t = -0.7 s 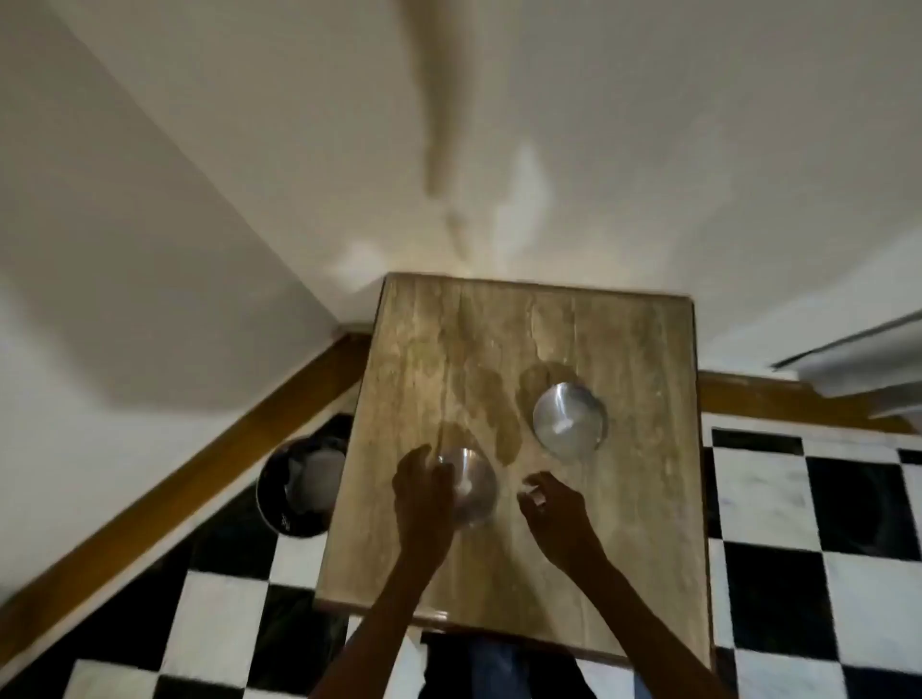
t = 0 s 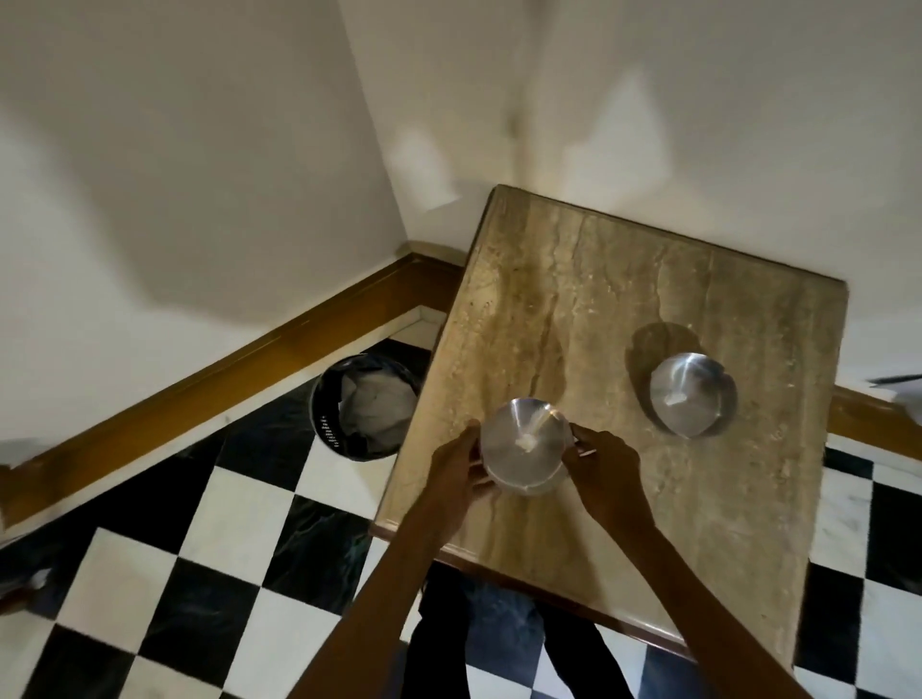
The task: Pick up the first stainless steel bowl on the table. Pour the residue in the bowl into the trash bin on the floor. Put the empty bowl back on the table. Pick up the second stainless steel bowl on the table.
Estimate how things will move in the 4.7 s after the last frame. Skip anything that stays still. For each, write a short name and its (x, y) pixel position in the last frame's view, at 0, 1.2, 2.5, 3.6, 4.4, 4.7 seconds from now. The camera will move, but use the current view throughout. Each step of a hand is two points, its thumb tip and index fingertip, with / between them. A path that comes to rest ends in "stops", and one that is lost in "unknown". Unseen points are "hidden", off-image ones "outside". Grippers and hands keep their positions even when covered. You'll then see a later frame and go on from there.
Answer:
stainless steel bowl: (526, 445) (356, 391) (360, 389) (539, 362) (603, 302) (603, 302)
stainless steel bowl: (691, 393) (691, 393) (691, 393) (691, 393) (685, 392) (672, 398)
left hand: (479, 428)/(494, 436) (379, 413)/(340, 362) (375, 406)/(334, 358) (496, 330)/(510, 332) (572, 329)/(576, 325) (641, 385)/(649, 391)
right hand: (571, 451)/(559, 438) (330, 417)/(341, 355) (335, 443)/(335, 379) (572, 367)/(577, 348) (725, 351)/(720, 330) (730, 410)/(720, 392)

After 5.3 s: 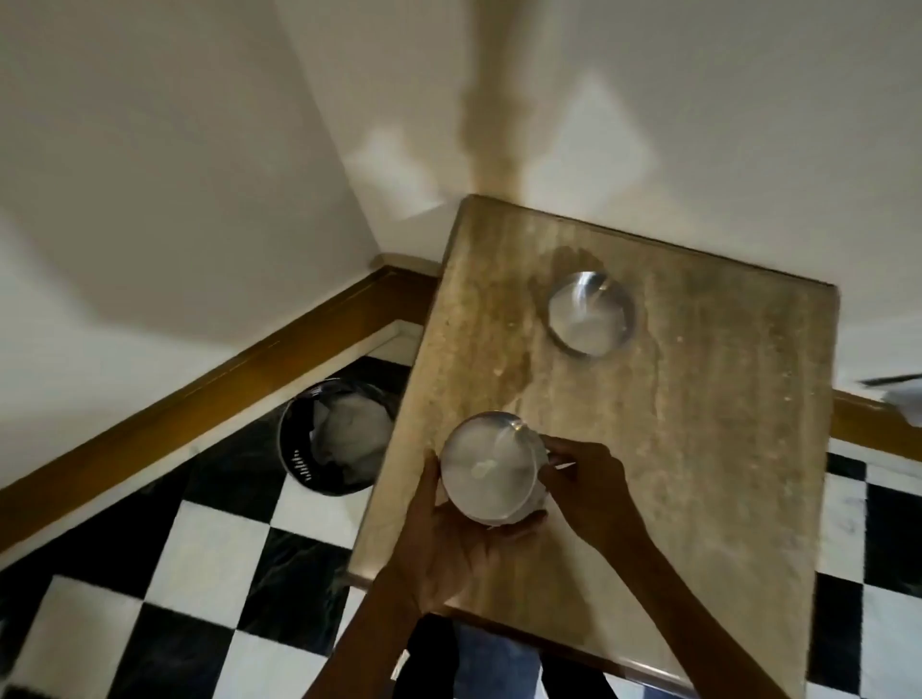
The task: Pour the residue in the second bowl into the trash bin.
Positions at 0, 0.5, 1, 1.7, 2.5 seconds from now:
stainless steel bowl: (494, 467) (292, 429) (301, 434) (307, 429) (377, 452)
left hand: (442, 453)/(508, 460) (280, 421)/(302, 415) (336, 461)/(288, 406) (342, 457)/(297, 396) (340, 430)/(386, 429)
right hand: (544, 470)/(527, 443) (334, 417)/(321, 400) (284, 496)/(293, 425) (289, 486)/(299, 415) (411, 441)/(410, 417)

